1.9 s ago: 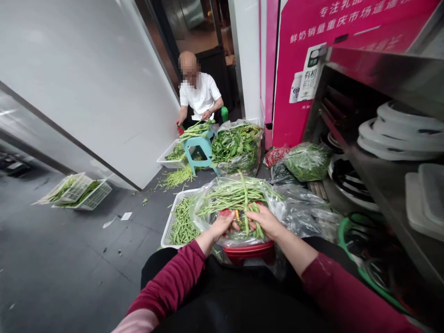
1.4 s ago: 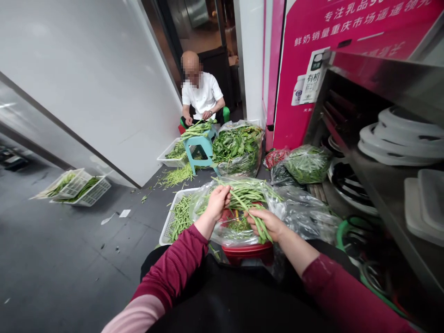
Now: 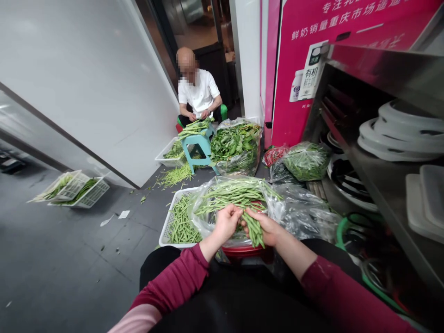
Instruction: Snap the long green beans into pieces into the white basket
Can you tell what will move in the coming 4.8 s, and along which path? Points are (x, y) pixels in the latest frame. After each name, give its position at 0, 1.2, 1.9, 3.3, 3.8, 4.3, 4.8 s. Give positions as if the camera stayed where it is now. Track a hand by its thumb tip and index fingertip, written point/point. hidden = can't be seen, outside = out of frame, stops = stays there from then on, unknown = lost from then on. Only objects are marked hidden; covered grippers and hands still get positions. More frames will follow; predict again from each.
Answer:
bunch of green beans: (253, 228) (257, 222) (256, 217) (258, 220) (258, 233) (262, 212) (222, 228)
left hand: (243, 210)/(240, 217) (234, 215)/(232, 218) (238, 231)/(235, 235) (240, 211)/(239, 220) (242, 212)/(237, 219) (240, 209)/(237, 209) (228, 240)/(219, 216)
right hand: (245, 209)/(244, 216) (246, 210)/(249, 213) (246, 207)/(249, 209) (250, 206)/(251, 210) (244, 222)/(244, 223) (254, 208)/(254, 207) (214, 224)/(217, 219)

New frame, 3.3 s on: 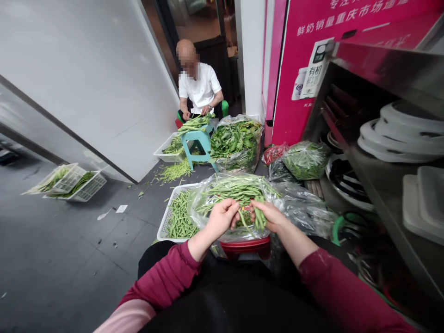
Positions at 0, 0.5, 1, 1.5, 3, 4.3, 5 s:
bunch of green beans: (258, 216) (257, 229) (261, 208) (221, 224) (168, 215) hidden hidden
long green bean: hidden hidden hidden hidden hidden (252, 191) (242, 197)
left hand: (241, 207)/(239, 216) (242, 209)/(237, 215) (240, 205)/(237, 205) (228, 235)/(219, 212) (174, 211)/(176, 214) (239, 232)/(237, 234) (225, 171)/(225, 177)
right hand: (250, 202)/(251, 206) (244, 218)/(244, 219) (254, 205)/(253, 203) (214, 219)/(217, 215) (228, 208)/(226, 208) (252, 188)/(249, 188) (245, 193)/(242, 205)

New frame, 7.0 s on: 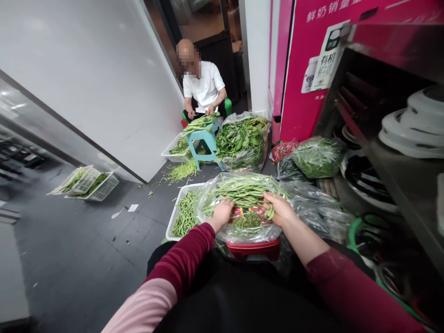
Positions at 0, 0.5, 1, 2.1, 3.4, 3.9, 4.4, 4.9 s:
bunch of long green beans: hidden hidden hidden (237, 215) (204, 211) (234, 209) (291, 289) (232, 205)
left hand: (231, 208)/(233, 206) (233, 209)/(233, 207) (230, 210)/(227, 203) (231, 218)/(230, 211) (213, 199)/(208, 202) (239, 219)/(237, 222) (278, 270)/(278, 273) (238, 199)/(235, 203)
right hand: (262, 190)/(268, 195) (260, 191)/(264, 192) (261, 191)/(266, 193) (260, 194)/(263, 197) (251, 205)/(256, 213) (259, 193)/(262, 202) (263, 193)/(266, 202) (251, 215)/(248, 223)

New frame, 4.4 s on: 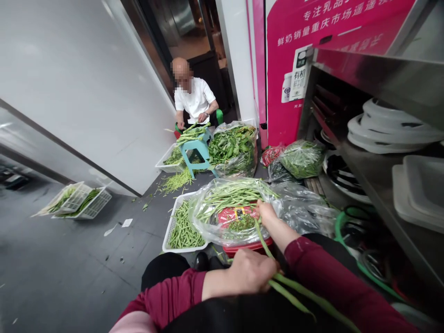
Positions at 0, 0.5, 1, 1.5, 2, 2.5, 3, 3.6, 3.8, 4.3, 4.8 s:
bunch of long green beans: (279, 279) (224, 208) (223, 197) (238, 209) (244, 206) (243, 206) (242, 209) (246, 221) (242, 214) (254, 220) (247, 217)
left hand: (267, 263)/(267, 266) (228, 202)/(227, 206) (233, 201)/(229, 205) (237, 205)/(233, 211) (231, 208)/(232, 211) (229, 210)/(231, 205) (223, 209)/(226, 211) (233, 220)/(237, 213) (232, 218)/(234, 214) (222, 211)/(224, 209) (225, 222)/(225, 222)
right hand: (253, 196)/(256, 204) (241, 216)/(240, 224) (246, 200)/(249, 209) (241, 205)/(242, 210) (253, 193)/(255, 194) (250, 199)/(251, 198) (243, 207)/(247, 207) (240, 216)/(237, 221) (242, 208)/(243, 210) (242, 211)/(244, 218) (246, 197)/(247, 204)

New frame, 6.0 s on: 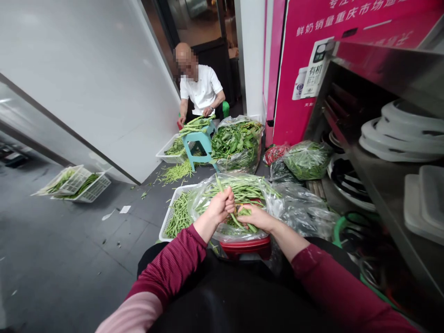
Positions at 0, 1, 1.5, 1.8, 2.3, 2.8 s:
bunch of long green beans: (239, 216) (246, 208) (251, 220) (256, 222) (255, 218) (258, 220)
left hand: (234, 189)/(232, 204) (240, 211)/(237, 212) (240, 213)/(242, 210) (223, 203)/(221, 201) (234, 216)/(233, 216) (227, 200)/(226, 205)
right hand: (236, 216)/(239, 215) (250, 205)/(251, 204) (242, 210)/(242, 213) (244, 216)/(243, 217) (247, 205)/(245, 206) (245, 209)/(246, 213)

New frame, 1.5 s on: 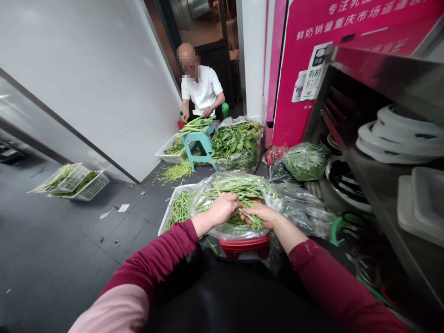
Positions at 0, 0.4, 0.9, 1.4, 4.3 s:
bunch of long green beans: (251, 218) (256, 220) (255, 216) (258, 218) (174, 209)
left hand: (241, 211)/(242, 209) (223, 201)/(222, 199) (234, 214)/(233, 214) (228, 199)/(227, 203) (178, 206)/(179, 205)
right hand: (242, 209)/(242, 211) (244, 214)/(243, 216) (247, 204)/(245, 204) (245, 207)/(246, 211) (233, 200)/(228, 195)

